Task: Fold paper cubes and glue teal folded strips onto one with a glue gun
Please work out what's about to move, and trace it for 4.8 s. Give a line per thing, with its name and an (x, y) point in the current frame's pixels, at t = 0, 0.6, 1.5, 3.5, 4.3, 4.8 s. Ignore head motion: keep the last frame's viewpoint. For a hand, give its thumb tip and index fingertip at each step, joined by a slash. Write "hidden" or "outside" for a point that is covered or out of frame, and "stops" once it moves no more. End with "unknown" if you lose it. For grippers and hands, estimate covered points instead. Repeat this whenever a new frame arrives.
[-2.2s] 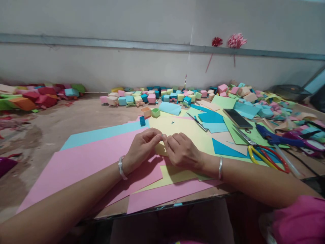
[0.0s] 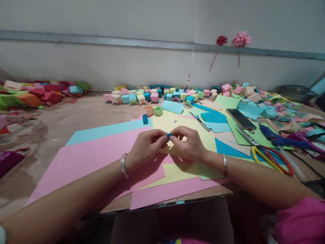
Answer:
small teal folded paper strip: (169, 136) (169, 139) (168, 138) (166, 128) (163, 130) (167, 135)
left hand: (168, 138)/(168, 142) (169, 144)/(170, 145) (171, 144)/(171, 145) (165, 130)/(160, 120) (164, 134)/(164, 137) (161, 140)/(166, 140)

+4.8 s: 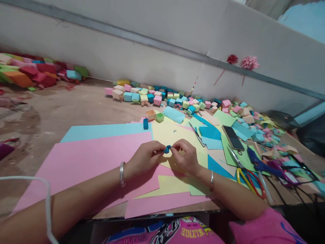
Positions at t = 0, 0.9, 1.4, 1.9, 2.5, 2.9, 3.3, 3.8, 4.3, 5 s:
blue hot glue gun: (262, 165) (262, 165) (262, 165) outside (195, 173) (190, 172) (187, 174) stops
right hand: (174, 148)/(173, 152) (268, 163)/(260, 153) (269, 163)/(265, 156) (307, 172)/(300, 162) (192, 186)/(190, 179) (189, 187)/(187, 180) (187, 189)/(185, 183) (187, 187)/(185, 186) (187, 187)/(185, 185) (189, 190)/(187, 186)

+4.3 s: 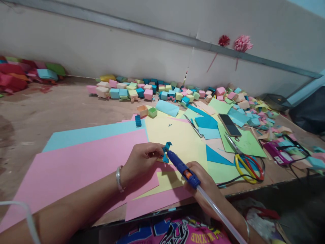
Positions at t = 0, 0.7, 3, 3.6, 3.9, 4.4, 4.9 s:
small teal folded paper strip: (167, 150) (166, 150) (175, 169) (174, 167) (173, 161) (172, 153) (171, 153)
blue hot glue gun: (184, 169) (186, 170) (194, 154) (194, 154) (194, 153) (206, 165) (201, 176)
left hand: (160, 156)/(162, 160) (162, 154)/(163, 156) (173, 173)/(171, 176) (172, 168)/(174, 172) (173, 172)/(181, 170) (171, 161)/(171, 158) (169, 164)/(170, 158)
right hand: (187, 181)/(184, 179) (188, 183)/(186, 180) (180, 171)/(184, 166) (182, 169)/(184, 164) (181, 169)/(185, 161) (193, 173)/(197, 170) (193, 183)/(201, 185)

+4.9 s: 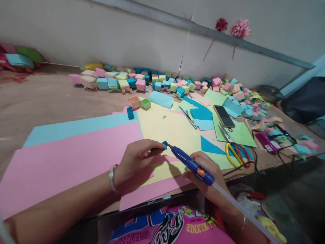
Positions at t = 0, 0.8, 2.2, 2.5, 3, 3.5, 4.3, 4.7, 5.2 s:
small teal folded paper strip: (165, 145) (165, 147) (168, 150) (168, 150) (168, 148) (172, 159) (172, 165) stops
blue hot glue gun: (193, 166) (191, 165) (193, 171) (194, 172) (198, 165) (191, 149) (187, 152) (192, 150) (189, 149)
left hand: (162, 156)/(163, 150) (166, 159)/(165, 153) (164, 156)/(168, 158) (163, 156)/(167, 159) (162, 154)/(166, 153) (167, 165)/(170, 163) (170, 170)/(171, 171) (168, 166)/(168, 166) (170, 167)/(169, 169)
right hand: (186, 173)/(194, 174) (186, 171)/(194, 173) (192, 176)/(196, 178) (191, 176)/(196, 179) (189, 172)/(193, 173) (173, 163)/(177, 155) (175, 164)/(179, 160) stops

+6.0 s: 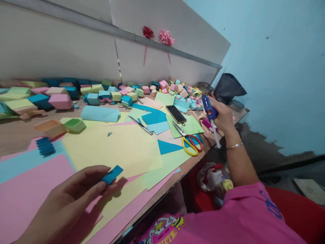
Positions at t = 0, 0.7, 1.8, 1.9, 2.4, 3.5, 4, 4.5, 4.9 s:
small teal folded paper strip: (112, 175) (101, 179) (98, 175) (98, 176) (99, 178) hidden hidden (103, 175) (99, 182)
blue hot glue gun: (209, 108) (194, 126) (194, 126) (194, 126) (194, 126) (194, 126) (194, 126) (220, 119) (155, 175)
left hand: (105, 181)/(104, 173) (101, 182)/(96, 170) (95, 182)/(99, 175) (94, 184)/(98, 175) (97, 183)/(100, 177) unknown
right hand: (207, 115)/(207, 109) (156, 137)/(152, 129) (107, 172)/(107, 172) (107, 174)/(106, 175) (108, 175)/(102, 178) (197, 125)/(193, 125) (199, 122)/(196, 120) (214, 137)/(205, 133) (146, 210)/(146, 206)

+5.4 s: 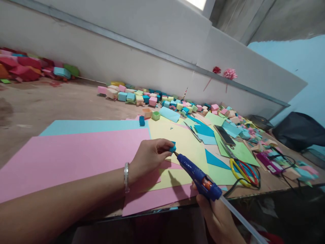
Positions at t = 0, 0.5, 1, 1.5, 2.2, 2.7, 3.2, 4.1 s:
small teal folded paper strip: (173, 147) (173, 148) (173, 148) (173, 149) (174, 150) (174, 150) (169, 144) (161, 134)
blue hot glue gun: (200, 178) (196, 177) (199, 178) (198, 179) (199, 180) (200, 180) (258, 149) (256, 158)
right hand: (200, 194)/(193, 188) (196, 192)/(191, 188) (198, 194)/(193, 190) (196, 194)/(192, 191) (198, 194)/(195, 194) (199, 193)/(197, 195) (259, 164)/(253, 152) (167, 117)/(167, 114)

